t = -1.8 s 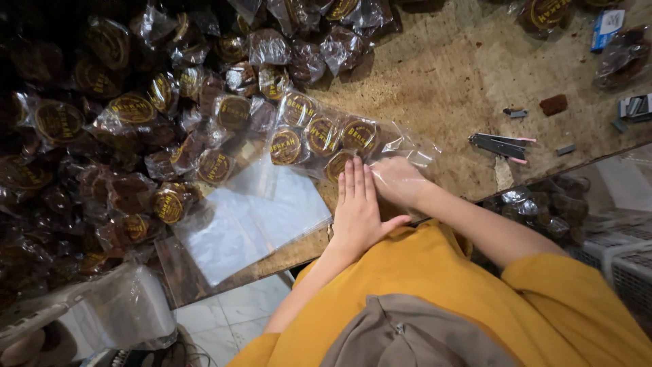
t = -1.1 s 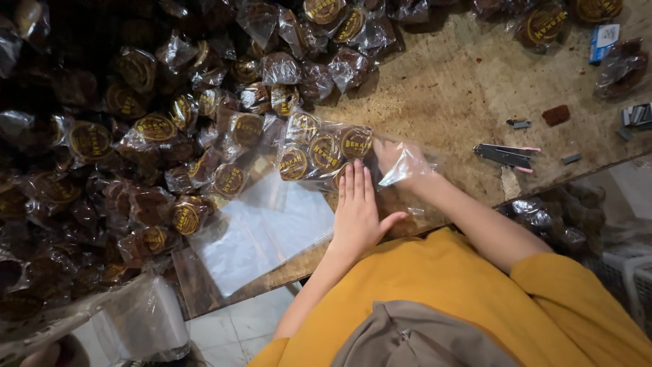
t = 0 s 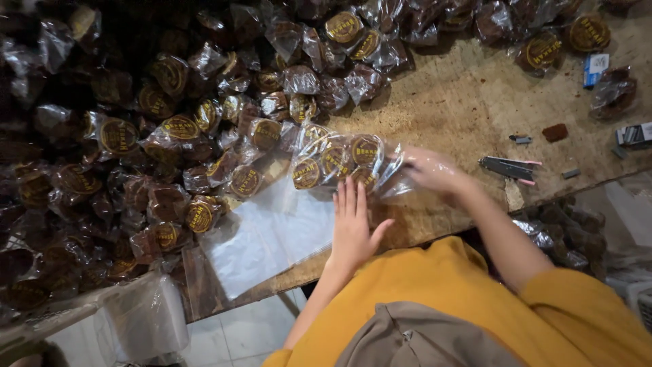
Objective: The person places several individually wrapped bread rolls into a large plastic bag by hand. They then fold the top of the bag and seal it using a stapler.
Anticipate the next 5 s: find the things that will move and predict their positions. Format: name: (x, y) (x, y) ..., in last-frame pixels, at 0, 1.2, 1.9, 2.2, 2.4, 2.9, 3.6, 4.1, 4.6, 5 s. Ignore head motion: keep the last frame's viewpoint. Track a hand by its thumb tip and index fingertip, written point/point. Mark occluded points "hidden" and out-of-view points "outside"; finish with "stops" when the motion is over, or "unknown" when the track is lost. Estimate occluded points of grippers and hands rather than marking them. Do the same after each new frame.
clear plastic bag filled with rolls: (341, 161) (386, 174) (367, 140) (362, 120) (362, 122) (377, 116) (377, 118) (379, 101) (388, 105) (384, 117)
left hand: (395, 225)/(360, 183) (361, 164)/(371, 164) (362, 117)/(327, 54) (364, 102)/(354, 111) (359, 110)/(350, 114) (369, 108)/(373, 107) (365, 115)/(366, 118) (361, 74)/(358, 39) (376, 119)/(381, 90) (381, 127)/(382, 122)
right hand: (405, 175)/(399, 166) (417, 174)/(412, 153) (380, 116)/(385, 126) (368, 126)/(373, 80) (368, 119)/(374, 112) (384, 111)/(393, 114) (380, 107)/(401, 80) (395, 68)/(391, 33) (391, 128)/(392, 85) (401, 121)/(404, 115)

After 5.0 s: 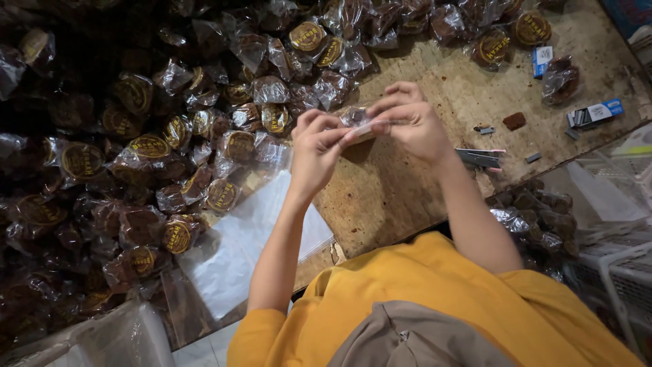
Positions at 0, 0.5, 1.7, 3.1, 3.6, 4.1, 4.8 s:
clear plastic bag filled with rolls: (356, 126) (354, 124) (354, 104) (351, 131) (349, 169) (558, 286) hidden
metal stapler with pink tips: (480, 159) (480, 159) (454, 132) (366, 113) (417, 135) (425, 133) (425, 133)
wrapped brown bread roll: (560, 82) (560, 82) (560, 82) (560, 82) (560, 82) (560, 82) (535, 28)
left hand: (354, 135)/(354, 131) (333, 120)/(343, 108) (347, 122)/(335, 120) (363, 154)/(335, 123) (323, 167)/(320, 163) (476, 268)/(478, 269) (329, 205)/(322, 190)
right hand: (372, 129)/(374, 122) (363, 123)/(361, 107) (458, 137)/(456, 129) (341, 103)/(348, 113) (408, 144)/(408, 129) (558, 266)/(533, 243) (562, 31)/(590, 7)

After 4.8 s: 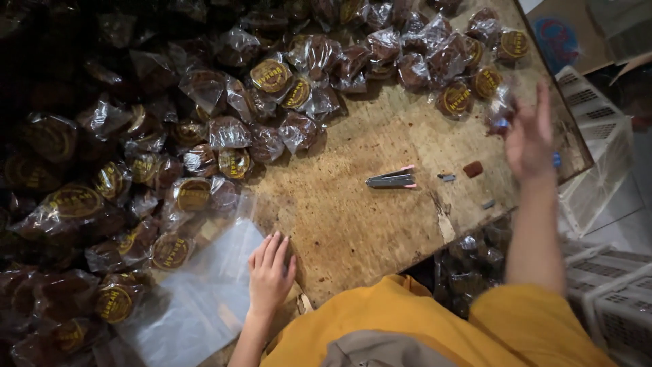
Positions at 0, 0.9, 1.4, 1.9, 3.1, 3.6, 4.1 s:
small blue staple box: (499, 124) (462, 124) stops
wrapped brown bread roll: (501, 104) (336, 119) (336, 119) (336, 119) (336, 119) (336, 119) hidden
wrapped bread roll with yellow label: (455, 98) (455, 98) (455, 98) (455, 98) (455, 98) (415, 105) hidden
wrapped bread roll with yellow label: (487, 82) (487, 82) (487, 82) (487, 82) (487, 82) (429, 141) (439, 168)
right hand: (522, 104)/(544, 79) (469, 179)/(472, 169) (484, 183)/(493, 175) (449, 180)/(449, 173) (501, 132)/(509, 137) (398, 54)/(404, 28) outside

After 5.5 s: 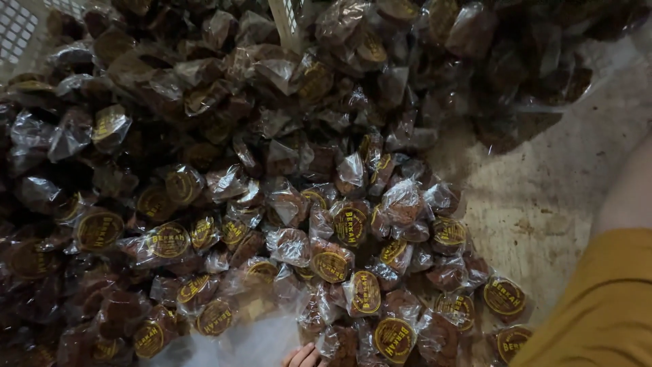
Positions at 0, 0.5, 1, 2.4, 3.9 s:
wrapped bread roll with yellow label: hidden hidden hidden outside (436, 354)
left hand: (320, 358)/(324, 348) outside/(322, 356) outside/(327, 357) outside/(308, 356) outside/(320, 346)

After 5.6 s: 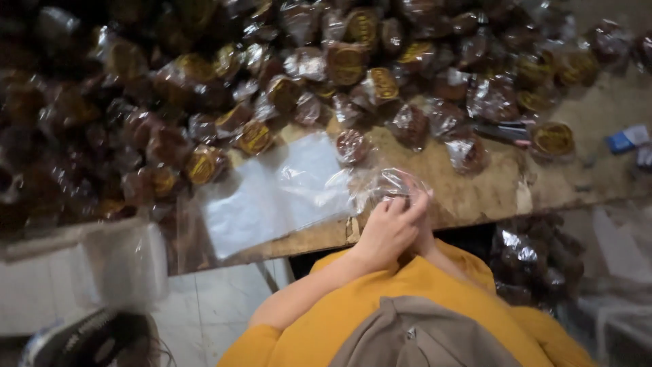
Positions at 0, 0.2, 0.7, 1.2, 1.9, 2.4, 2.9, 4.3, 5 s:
clear plastic bag: (351, 186) (381, 174) (382, 151) (337, 168) (351, 168) (347, 165) (357, 162) (353, 164) (362, 170)
wrapped bread roll with yellow label: (387, 186) (394, 176) (402, 179) (362, 183) (363, 185) (362, 182) stops
wrapped bread roll with yellow label: (493, 99) (493, 99) (493, 99) (493, 99) (493, 99) (493, 99) (493, 99) (482, 95) (415, 216)
left hand: (408, 216)/(418, 206) (425, 228)/(450, 213) (359, 174)/(338, 171) (302, 170)/(264, 159) (369, 200)/(351, 173) (353, 182)/(343, 164) (346, 180)/(348, 159) (388, 221)/(405, 221) (398, 211)/(413, 190)
right hand: (399, 197)/(404, 183) (406, 181)/(414, 162) (400, 182)/(420, 157) (359, 178)/(364, 172) (367, 182)/(362, 168) (366, 184)/(370, 160) (399, 208)/(389, 193) (474, 92)/(506, 93) (429, 220)/(415, 192)

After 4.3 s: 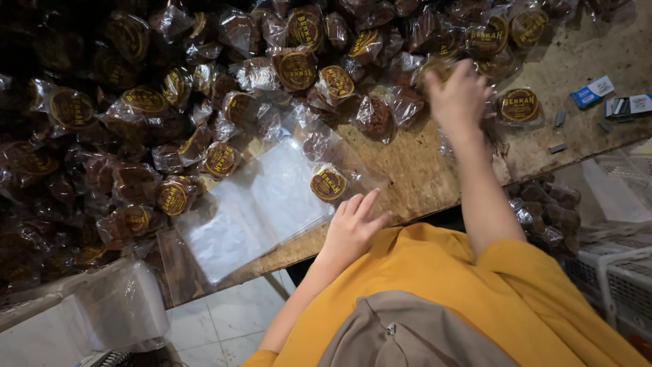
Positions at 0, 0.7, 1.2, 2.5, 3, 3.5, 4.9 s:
clear plastic bag: (321, 168) (328, 175) (336, 171) (314, 162) (314, 157) (305, 157) (320, 163)
wrapped bread roll with yellow label: (439, 74) (396, 207) (373, 178) (337, 162) (329, 162) (312, 160) (326, 156)
wrapped bread roll with yellow label: (431, 134) (431, 134) (431, 134) (431, 134) (431, 134) (431, 134) (487, 149)
left hand: (367, 219)/(383, 217) (371, 210)/(382, 186) (375, 190)/(370, 170) (359, 187)/(338, 145) (358, 187)/(324, 141) (335, 172)/(320, 142) (364, 197)/(360, 194)
right hand: (430, 73)/(462, 68) (410, 209)/(392, 183) (361, 190)/(377, 164) (354, 165)/(353, 165) (344, 177)/(335, 163) (332, 181)/(326, 163) (483, 137)/(464, 125)

